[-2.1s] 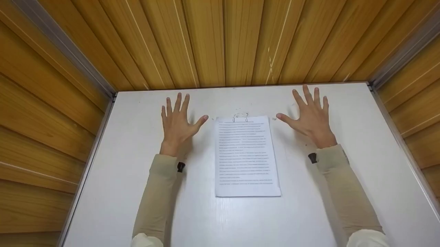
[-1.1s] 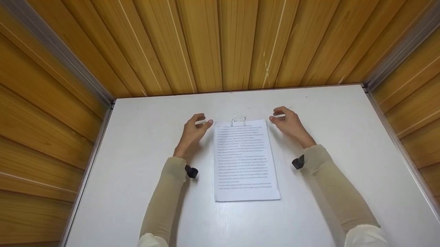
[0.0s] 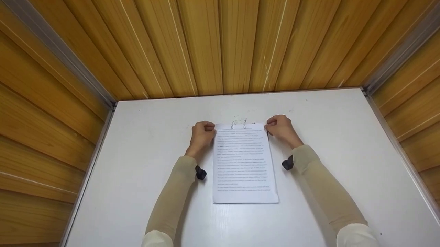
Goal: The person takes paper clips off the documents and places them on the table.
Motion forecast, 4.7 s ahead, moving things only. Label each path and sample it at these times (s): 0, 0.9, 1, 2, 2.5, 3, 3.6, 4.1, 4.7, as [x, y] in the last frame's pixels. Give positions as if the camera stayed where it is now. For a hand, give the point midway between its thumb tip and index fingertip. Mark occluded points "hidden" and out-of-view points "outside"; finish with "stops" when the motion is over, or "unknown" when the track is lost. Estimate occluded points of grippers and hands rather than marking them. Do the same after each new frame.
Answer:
right hand: [270, 128] [270, 127] [271, 127] [273, 128] [270, 122] [258, 122] [249, 126] stops

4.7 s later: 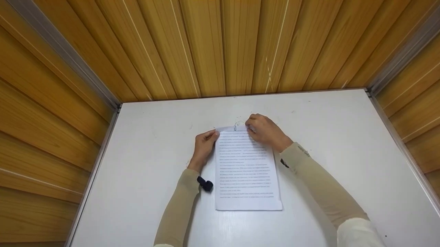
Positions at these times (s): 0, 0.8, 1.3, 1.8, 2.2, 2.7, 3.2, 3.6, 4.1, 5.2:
metal paper clip: [247, 128] [249, 127] [249, 125] [250, 125] [249, 124] [252, 119] [267, 116] [279, 118] [286, 126] [288, 136]
right hand: [250, 130] [252, 127] [252, 126] [253, 125] [253, 124] [255, 119] [271, 115] [283, 117] [291, 125] [293, 134]

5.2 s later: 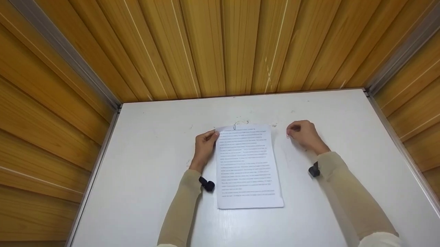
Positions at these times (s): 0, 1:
right hand: [292, 133] [277, 118]

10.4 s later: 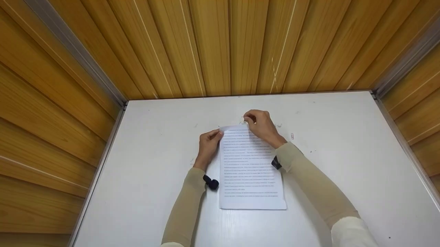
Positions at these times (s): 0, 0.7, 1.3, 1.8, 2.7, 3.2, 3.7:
metal paper clip: [245, 121] [257, 119] [269, 121] [279, 124] [289, 129] [298, 132] [302, 135]
right hand: [248, 120] [260, 118] [272, 120] [283, 123] [293, 127] [303, 130] [305, 133]

